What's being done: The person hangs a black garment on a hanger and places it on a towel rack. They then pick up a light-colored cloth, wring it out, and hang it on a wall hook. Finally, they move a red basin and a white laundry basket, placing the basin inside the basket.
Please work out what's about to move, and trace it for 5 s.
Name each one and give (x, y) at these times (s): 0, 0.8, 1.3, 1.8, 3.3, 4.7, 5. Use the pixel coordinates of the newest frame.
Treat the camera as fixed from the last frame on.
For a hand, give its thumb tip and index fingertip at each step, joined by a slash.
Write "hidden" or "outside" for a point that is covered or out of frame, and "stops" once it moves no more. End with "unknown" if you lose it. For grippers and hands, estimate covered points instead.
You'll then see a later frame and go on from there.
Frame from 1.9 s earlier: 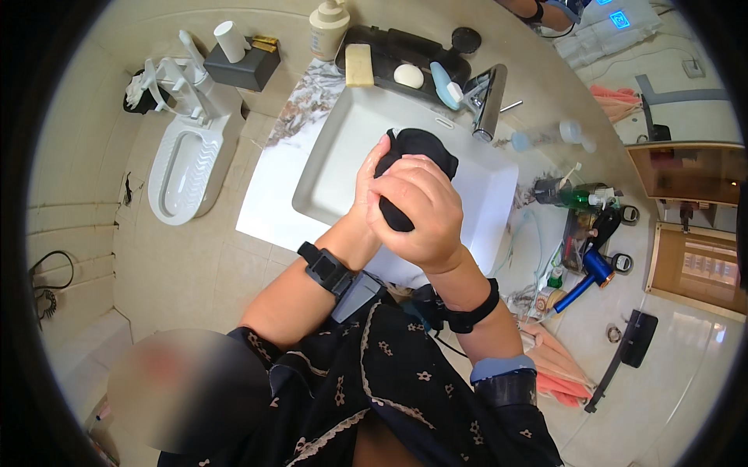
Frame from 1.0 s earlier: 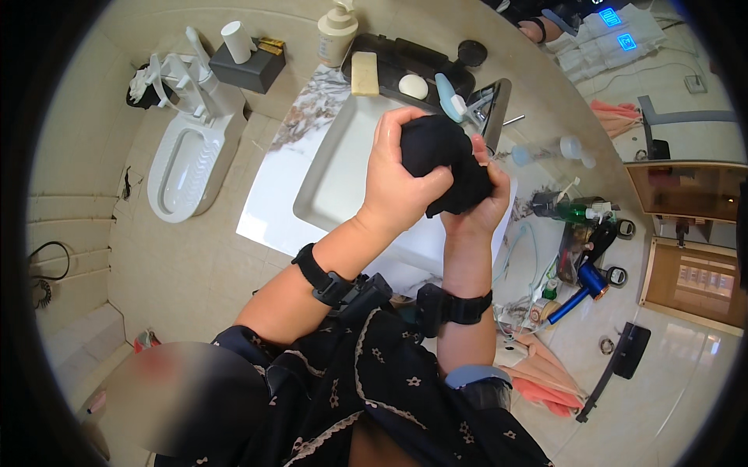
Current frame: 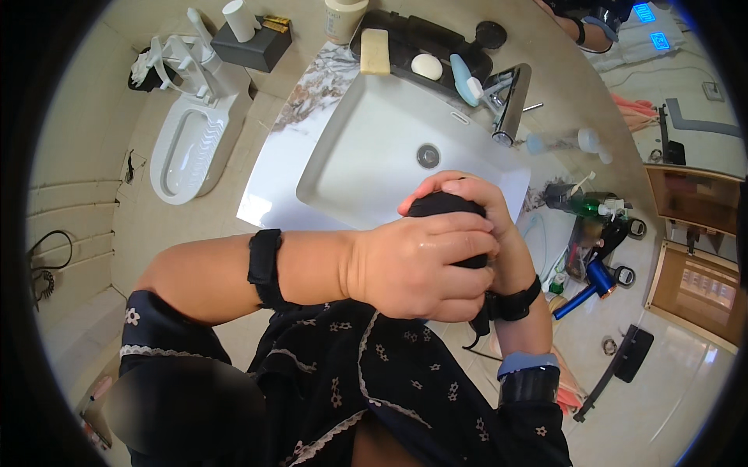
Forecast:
black underwear: (446, 210) (399, 203) (400, 191) (337, 164) (280, 371) (205, 448) (223, 462)
light blue hanger: (535, 239) (535, 239) (535, 239) (535, 239) (340, 288) (204, 430) (198, 451)
left hand: (453, 296)/(467, 289) (399, 266)/(401, 257) (382, 188)/(404, 160) (298, 129)/(323, 126) (232, 375)/(226, 348) (216, 453)/(205, 446) (229, 465)/outside
right hand: (464, 186)/(423, 195) (386, 173)/(386, 183) (418, 165)/(403, 169) (461, 236)/(468, 216) (377, 337)/(368, 320) (191, 443)/(193, 434) (203, 458)/(204, 452)

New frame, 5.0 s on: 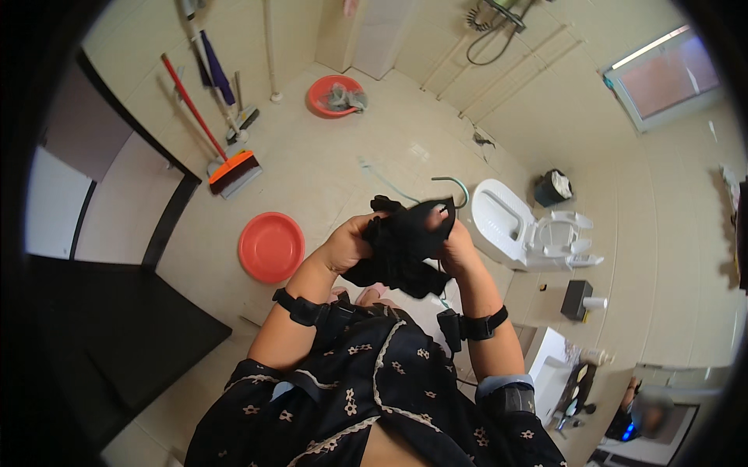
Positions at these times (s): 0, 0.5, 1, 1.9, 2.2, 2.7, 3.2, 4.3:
black underwear: (401, 245) (357, 202) (377, 158) (410, 176) (421, 169) (429, 146) (430, 144) (406, 150)
light blue hanger: (415, 201) (363, 157) (398, 105) (413, 131) (417, 129) (421, 98) (405, 86) (401, 91)
left hand: (385, 250)/(397, 219) (351, 202)/(351, 178) (290, 160)/(292, 144) (372, 156)/(369, 121) (357, 171)/(356, 141) (368, 133)/(360, 135) (333, 135)/(327, 144) (326, 128)/(316, 137)
right hand: (424, 216)/(416, 214) (400, 155)/(376, 175) (435, 120)/(426, 103) (452, 132)/(436, 117) (456, 124)/(446, 111) (472, 92)/(479, 81) (499, 95)/(482, 86) (460, 109)/(459, 102)

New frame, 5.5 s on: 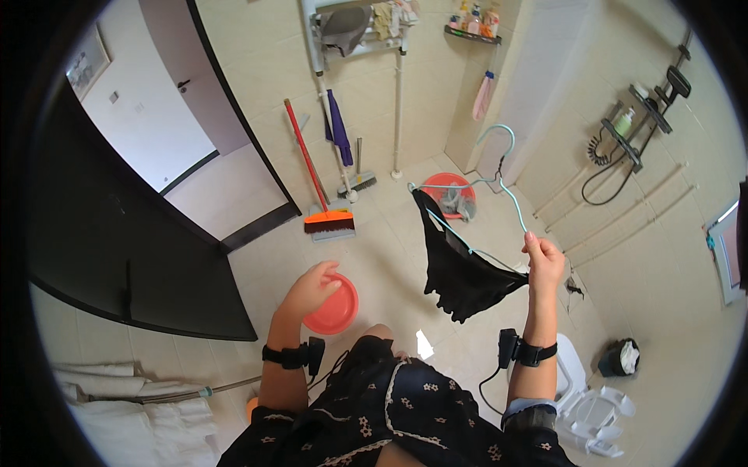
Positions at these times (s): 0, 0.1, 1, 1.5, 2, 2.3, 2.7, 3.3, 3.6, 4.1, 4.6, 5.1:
black underwear: (464, 274) (462, 265) (417, 186) (408, 160) (414, 139) (415, 132) (398, 109) (388, 98) (385, 100) (370, 110) stops
light blue hanger: (485, 210) (481, 197) (424, 111) (406, 81) (410, 78) (408, 73) (389, 43) (370, 42) (367, 47) (364, 49) (372, 52) (372, 52)
gray cloth: (345, 29) (345, 29) (345, 29) (345, 29) (333, 34) (340, 42) (328, 42) (333, 43) (334, 44) (332, 43) (334, 39) (328, 33)
left hand: (336, 284)/(335, 265) (325, 286)/(323, 270) (290, 208)/(289, 202) (315, 80)/(316, 72) (363, 21)/(361, 9) (350, 20)/(349, 13) (335, 24)/(332, 19) (338, 25)/(331, 23) (340, 25)/(333, 23) (338, 23)/(332, 20) (337, 22)/(336, 12) (302, 193)/(290, 199)
right hand: (528, 232)/(524, 249) (525, 222)/(521, 239) (469, 135)/(467, 153) (442, 102)/(441, 115) (440, 98)/(442, 108) (439, 88)/(441, 99) (416, 48)/(422, 60) (393, 44)/(399, 55) (393, 51)/(399, 59) (390, 62)/(394, 62) (428, 71)/(430, 69) (479, 145)/(483, 149)

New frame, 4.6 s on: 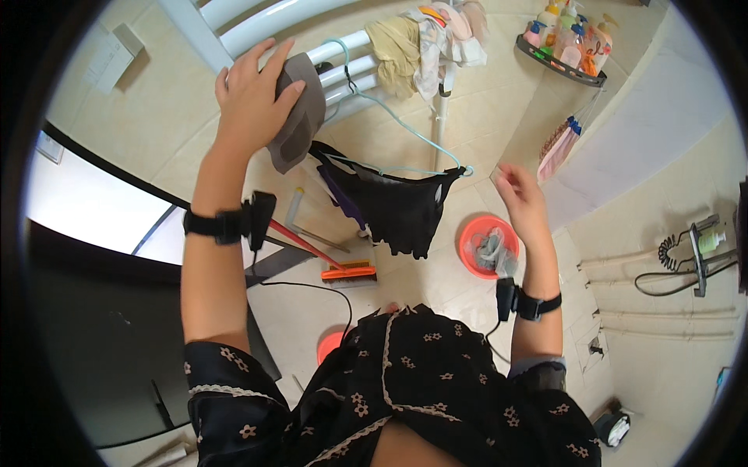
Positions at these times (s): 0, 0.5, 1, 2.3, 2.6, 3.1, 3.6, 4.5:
gray cloth: (298, 117) (322, 53) stops
left hand: (291, 82)/(284, 51) (305, 343)/(292, 339) (318, 398)/(310, 397) outside outside (486, 392)/(498, 388) (481, 276)/(485, 265) (479, 234)/(477, 227)
right hand: (498, 183)/(502, 170) (544, 280)/(546, 279) (484, 253)/(486, 247) (269, 326)/(272, 318) (248, 354)/(249, 349) (259, 406)/(260, 403) (342, 459)/(342, 458) (527, 400)/(529, 399)

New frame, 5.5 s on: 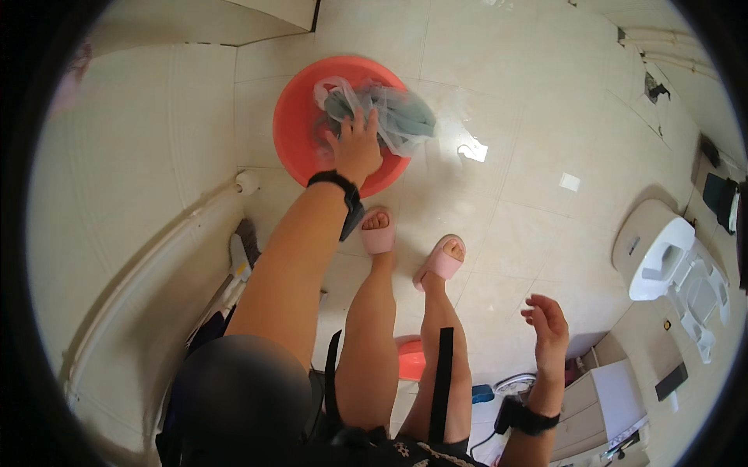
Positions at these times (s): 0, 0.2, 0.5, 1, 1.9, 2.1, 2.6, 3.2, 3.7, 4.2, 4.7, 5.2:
pale green mesh bath cloth: (380, 113) (383, 116) (382, 136) (236, 148) hidden hidden hidden hidden hidden hidden hidden hidden
left hand: (378, 152)/(372, 115) (387, 135)/(380, 105) (358, 148)/(352, 136) (220, 204)/(222, 171) unknown
right hand: (535, 310)/(532, 298) (531, 303)/(529, 294) (535, 304)/(532, 295) (523, 351)/(518, 335) unknown

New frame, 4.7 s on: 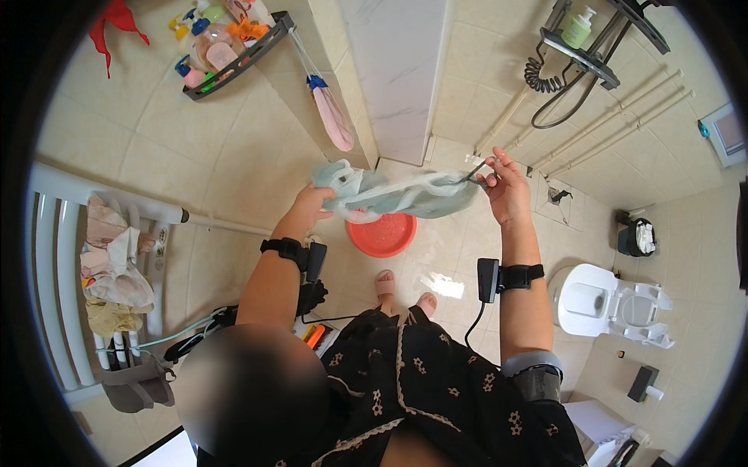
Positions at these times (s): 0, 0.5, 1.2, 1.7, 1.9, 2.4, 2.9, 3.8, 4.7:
pale green mesh bath cloth: (392, 195) (388, 195) (435, 207) (429, 219) (426, 220) (393, 199) (353, 187) (382, 203) (342, 83)
left hand: (335, 193)/(334, 185) (361, 194)/(364, 173) (396, 209)/(396, 199) (394, 213)/(397, 206) (380, 205)/(376, 202) (331, 148)/(334, 152) (305, 134)/(313, 134) (380, 179)/(392, 166) (304, 32)/(305, 34)
right hand: (498, 163)/(496, 150) (459, 168)/(447, 169) (449, 193)/(444, 182) (458, 196)/(452, 184) (452, 194)/(446, 184) (447, 183)/(447, 161) (412, 167)/(406, 144) (423, 192)/(404, 159) (496, 263)/(493, 248)

